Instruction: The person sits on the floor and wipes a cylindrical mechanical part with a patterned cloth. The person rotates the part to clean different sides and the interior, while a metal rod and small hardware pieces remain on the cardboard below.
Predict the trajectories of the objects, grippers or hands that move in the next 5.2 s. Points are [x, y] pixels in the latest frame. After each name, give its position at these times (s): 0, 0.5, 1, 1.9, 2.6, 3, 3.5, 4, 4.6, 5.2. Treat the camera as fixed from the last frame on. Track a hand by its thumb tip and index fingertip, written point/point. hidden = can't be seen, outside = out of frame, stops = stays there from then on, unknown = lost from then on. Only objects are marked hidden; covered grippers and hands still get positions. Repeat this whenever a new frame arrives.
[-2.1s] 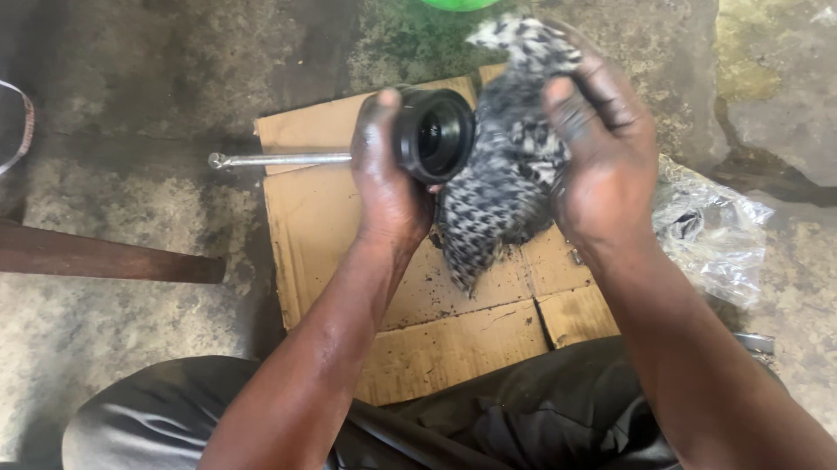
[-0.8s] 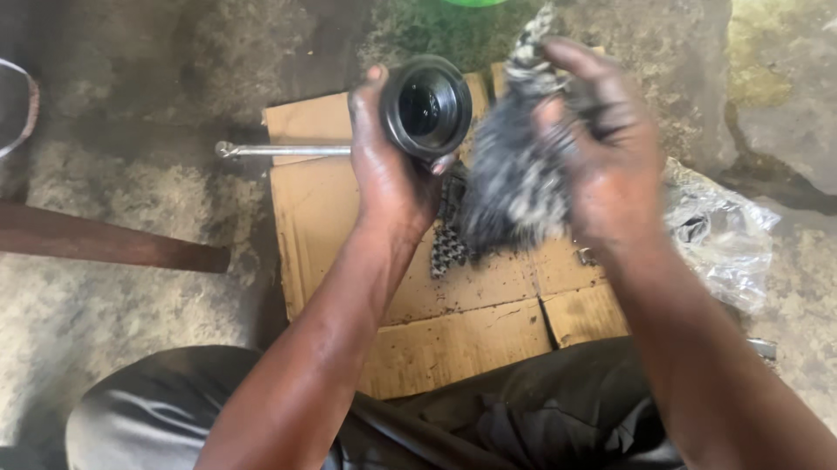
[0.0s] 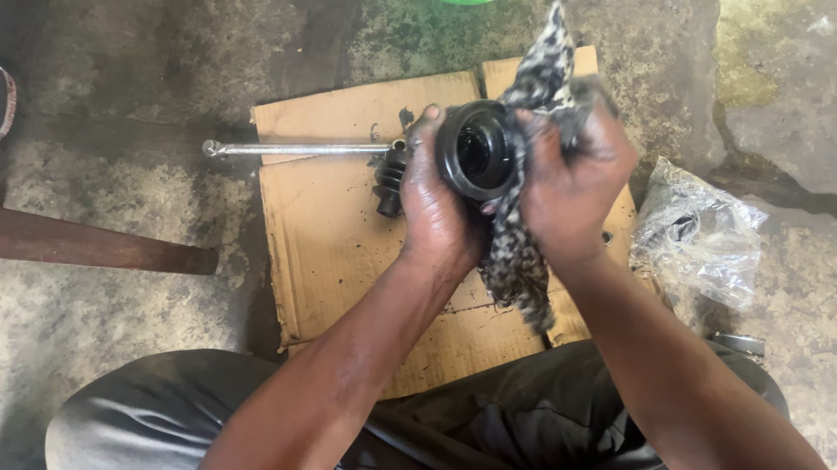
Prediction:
large black ribbed rubber boot: [473, 150] [499, 138] [515, 168] [442, 112] [435, 120] [439, 125] [467, 117] [432, 124] [360, 82] [374, 103]
black-and-white houndstooth cloth: [526, 183] [450, 203] [558, 253] [468, 258] [468, 186] [462, 229] [476, 252] [453, 237] [465, 228] [473, 210]
left hand: [423, 111]/[483, 111] [446, 108]/[486, 115] [488, 129]/[496, 130] [383, 78]/[398, 71] [425, 68]/[426, 80] [437, 80]/[421, 108] [482, 133]/[426, 67] [448, 102]/[430, 87] [336, 60]/[337, 42] [316, 56]/[348, 33]
right hand: [529, 106]/[523, 120] [456, 198]/[469, 181] [622, 47]/[616, 56] [457, 188]/[451, 185] [481, 185]/[475, 137] [482, 176]/[474, 159] [483, 185]/[477, 154] [475, 192]/[462, 180] [511, 142]/[488, 126] [528, 234]/[551, 240]

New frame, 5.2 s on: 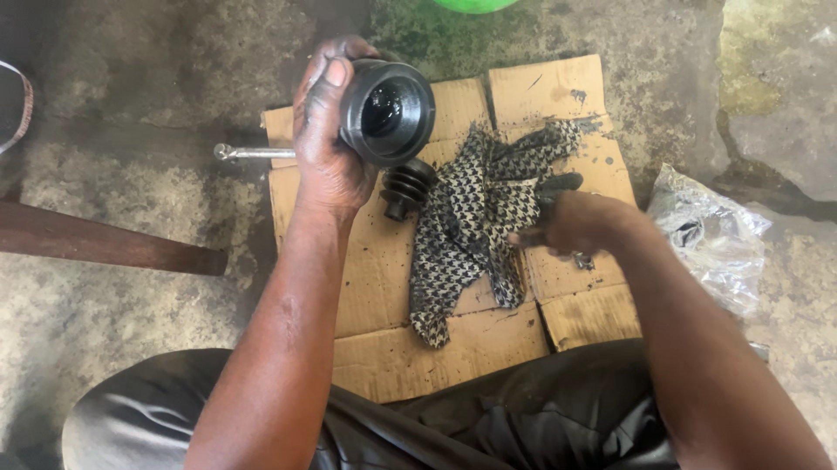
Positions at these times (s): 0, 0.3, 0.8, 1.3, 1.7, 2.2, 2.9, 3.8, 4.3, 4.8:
large black ribbed rubber boot: [385, 111] [404, 131] [416, 124] [440, 142] [465, 158] [448, 158] [458, 153] [374, 117] [401, 115] [448, 150]
black-and-white houndstooth cloth: [477, 215] [481, 219] [516, 187] [455, 203] [477, 255] [459, 231] [466, 240] [479, 217] [484, 208] [475, 233]
left hand: [331, 66]/[360, 44] [371, 86]/[388, 68] [405, 83]/[409, 78] [457, 124]/[446, 117] [486, 155]/[460, 94] [472, 148]/[456, 119] [485, 148]/[464, 106] [313, 75]/[374, 60] [355, 74]/[390, 65] [434, 101]/[453, 135]
right hand: [532, 240]/[554, 245] [533, 204]/[533, 203] [571, 132]/[565, 144] [469, 199]/[460, 193] [477, 219]/[464, 200] [458, 234]/[444, 215] [454, 213]/[447, 185] [534, 149]/[534, 119] [537, 187]/[561, 170] [470, 202]/[446, 186]

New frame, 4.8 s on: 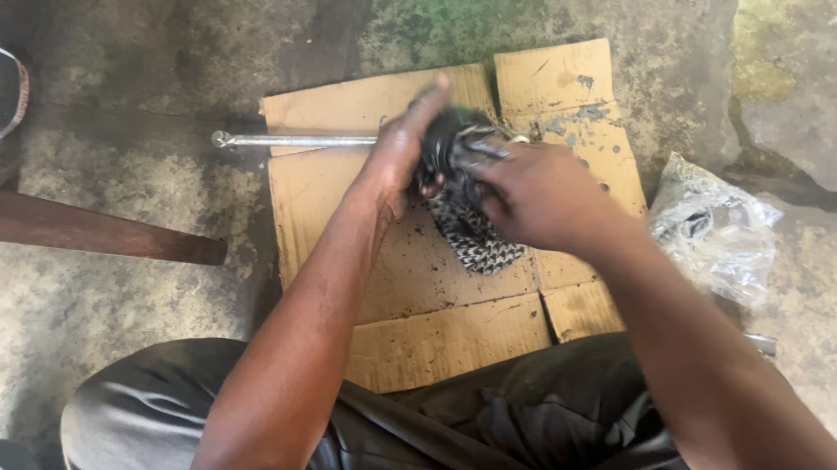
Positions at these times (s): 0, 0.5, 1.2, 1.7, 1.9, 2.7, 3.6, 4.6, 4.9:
large black ribbed rubber boot: [451, 137] [447, 153] [459, 166] [470, 158] [462, 162] [464, 148] [448, 120] [371, 97] [374, 107]
black-and-white houndstooth cloth: [477, 222] [488, 201] [456, 217] [450, 224] [460, 223] [443, 236] [440, 197] [493, 195] [485, 205]
left hand: [437, 85]/[456, 121] [447, 113]/[454, 127] [458, 126]/[470, 148] [456, 124]/[485, 140] [460, 117]/[484, 143] [444, 112]/[464, 108] [404, 84]/[429, 80] [319, 66]/[358, 58] [330, 66]/[371, 56]
right hand: [473, 191]/[448, 174] [460, 205]/[446, 186] [500, 229]/[497, 225] [445, 255]/[466, 233] [500, 226]/[499, 223] [445, 252]/[462, 230] [532, 161]/[501, 171] [548, 133]/[549, 121] [568, 150]/[567, 132]

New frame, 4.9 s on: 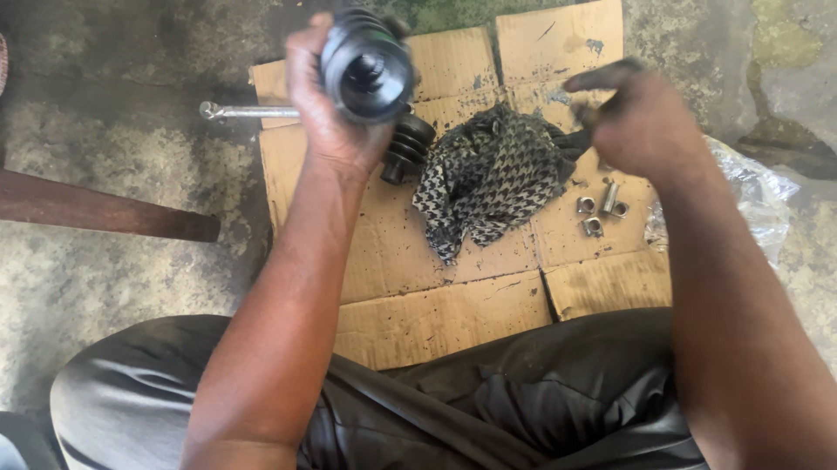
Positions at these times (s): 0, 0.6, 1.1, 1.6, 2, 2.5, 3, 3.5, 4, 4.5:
large black ribbed rubber boot: [366, 68] [382, 75] [420, 90] [430, 99] [349, 55] [357, 57] [364, 52] [457, 86] [441, 88] [458, 112]
black-and-white houndstooth cloth: [487, 176] [481, 185] [474, 178] [474, 178] [474, 178] [477, 187] [463, 188] stops
left hand: [317, 21]/[362, 11] [332, 28]/[394, 28] [378, 48]/[426, 34] [383, 60]/[431, 46] [284, 29]/[334, 6] [294, 24]/[347, 3] [304, 18]/[368, 8] [424, 21]/[470, 55] [409, 20]/[451, 53] [452, 58]/[454, 78]
right hand: [575, 115]/[575, 96] [533, 216]/[539, 213] [467, 183]/[461, 119] [431, 224]/[389, 130] [459, 193]/[450, 103] [495, 167]/[506, 145] [498, 116]/[531, 90] [466, 146]/[511, 40] [471, 163]/[489, 80] [502, 139]/[482, 129]

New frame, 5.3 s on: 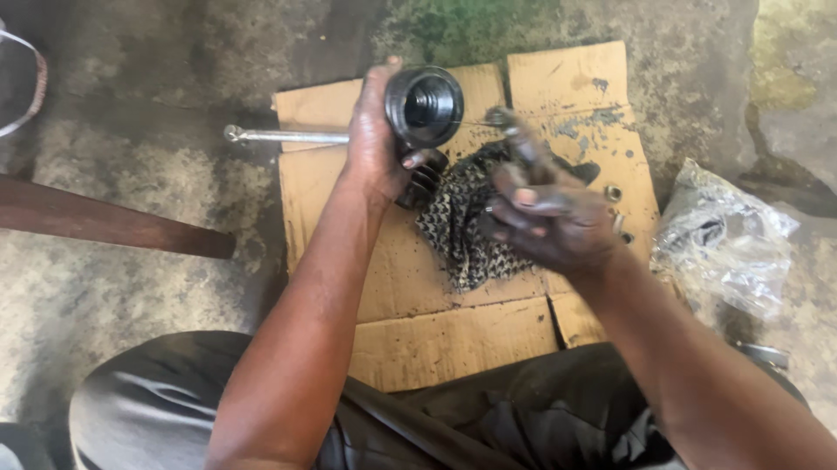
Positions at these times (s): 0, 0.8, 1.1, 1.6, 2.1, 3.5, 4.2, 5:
large black ribbed rubber boot: [422, 107] [426, 112] [447, 120] [447, 126] [450, 126] [404, 108] [445, 135] [365, 84]
black-and-white houndstooth cloth: [471, 219] [472, 211] [466, 223] [466, 223] [466, 223] [469, 213] [505, 190] [468, 212]
left hand: [394, 61]/[435, 79] [390, 58]/[428, 60] [429, 68]/[442, 71] [421, 75]/[447, 79] [409, 77]/[439, 61] [347, 72]/[394, 40] [408, 86]/[434, 68] [304, 46]/[368, 28]
right hand: [524, 199]/[499, 119] [482, 228]/[499, 160] [499, 182]/[483, 142] [473, 226]/[466, 139] [440, 254]/[461, 151] [488, 193]/[502, 173] [432, 254]/[454, 154] [481, 221]/[491, 153]

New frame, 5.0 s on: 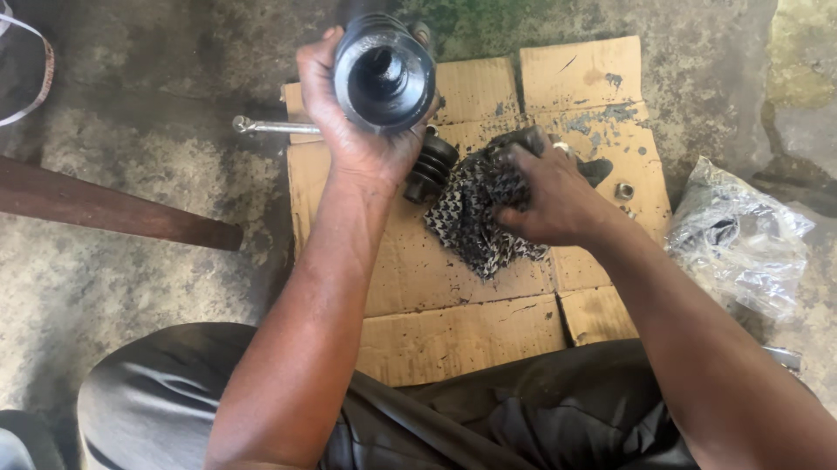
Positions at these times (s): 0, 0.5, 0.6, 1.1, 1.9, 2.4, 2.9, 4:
large black ribbed rubber boot: [383, 76] [401, 93] [399, 98] [393, 80] [458, 130] [456, 135] [360, 75] [400, 66]
black-and-white houndstooth cloth: [481, 209] [482, 200] [483, 197] [488, 203] [545, 175] [545, 175] [545, 175] [499, 200]
left hand: [323, 36]/[387, 19] [342, 39]/[404, 24] [343, 44]/[412, 22] [328, 34]/[404, 24] [413, 61]/[451, 64] [421, 75]/[448, 66] [292, 34]/[346, 7] [337, 38]/[404, 6]
right hand: [494, 218]/[505, 149] [491, 197]/[496, 172] [497, 200]/[494, 166] [520, 174]/[524, 172] [473, 213]/[488, 167] [431, 249]/[428, 153] [473, 208]/[471, 158] [523, 194]/[524, 165]

